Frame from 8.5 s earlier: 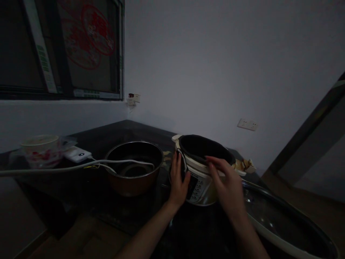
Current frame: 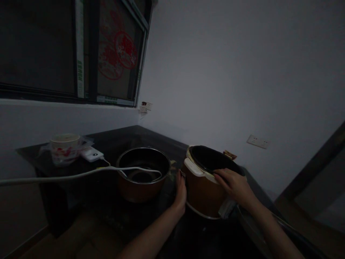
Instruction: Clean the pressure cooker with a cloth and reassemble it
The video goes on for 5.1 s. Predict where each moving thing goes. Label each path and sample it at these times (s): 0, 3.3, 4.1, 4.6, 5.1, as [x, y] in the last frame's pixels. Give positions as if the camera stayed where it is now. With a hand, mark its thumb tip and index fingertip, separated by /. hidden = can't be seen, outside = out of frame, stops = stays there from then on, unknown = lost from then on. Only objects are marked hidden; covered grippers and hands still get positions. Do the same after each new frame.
dark cloth with white edging: [182, 180] [179, 171] [180, 166] [181, 163] [180, 167]
left hand: [185, 176]/[183, 168] [178, 164]/[186, 167] unknown
right hand: [214, 175]/[211, 174] [221, 178]/[224, 186] stops

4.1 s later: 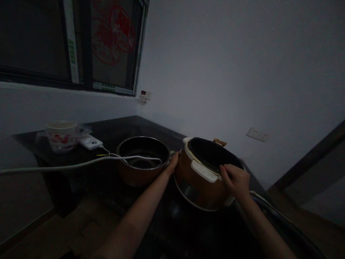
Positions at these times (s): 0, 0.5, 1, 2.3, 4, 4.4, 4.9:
dark cloth with white edging: [179, 156] [180, 153] [179, 157] [183, 153] hidden hidden [180, 173]

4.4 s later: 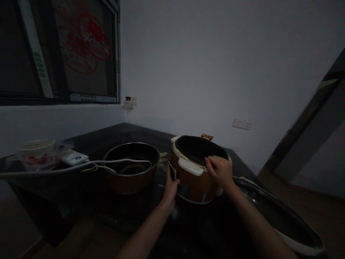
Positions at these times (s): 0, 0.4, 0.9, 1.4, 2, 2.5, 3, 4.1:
brown and white pressure cooker body: [199, 169] [199, 170] [193, 166] [191, 165] [191, 165] [196, 167] [196, 167] [194, 164]
dark cloth with white edging: hidden [172, 173] [179, 183] [173, 179] [173, 177] [166, 163] [170, 170] [177, 194]
right hand: [206, 159]/[209, 167] [206, 158]/[207, 165] [190, 151]/[190, 157] [185, 150]/[185, 144] [205, 160]/[207, 162] [195, 161]/[203, 160] [193, 160]/[202, 159] [198, 173]/[196, 163]

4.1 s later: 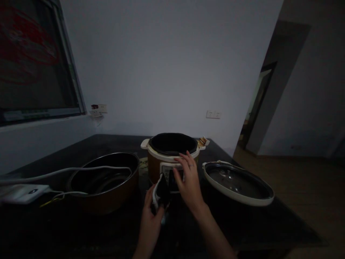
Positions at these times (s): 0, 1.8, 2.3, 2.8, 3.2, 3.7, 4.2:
dark cloth with white edging: [161, 194] hidden hidden hidden hidden hidden [178, 211]
brown inner pot with black interior: [105, 182] [111, 181] [113, 181] [89, 156] [109, 118] [165, 106] [176, 125]
left hand: [162, 202]/[159, 185] [76, 164]/[77, 157] [72, 174]/[77, 168] [27, 150]/[28, 137] [74, 121]/[47, 90] [136, 112]/[132, 86] [155, 116]/[155, 106]

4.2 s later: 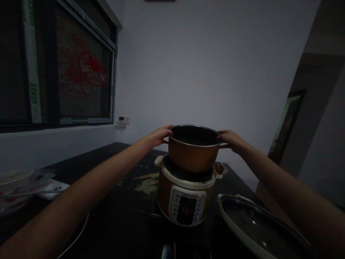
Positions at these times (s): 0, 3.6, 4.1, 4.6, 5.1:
brown inner pot with black interior: [194, 148] [189, 166] stops
pressure cooker lid with white rim: [261, 230] [261, 230] [261, 230] [261, 230] [311, 239]
right hand: [217, 141]/[211, 136] [218, 160]/[213, 156] outside/[263, 248] outside outside

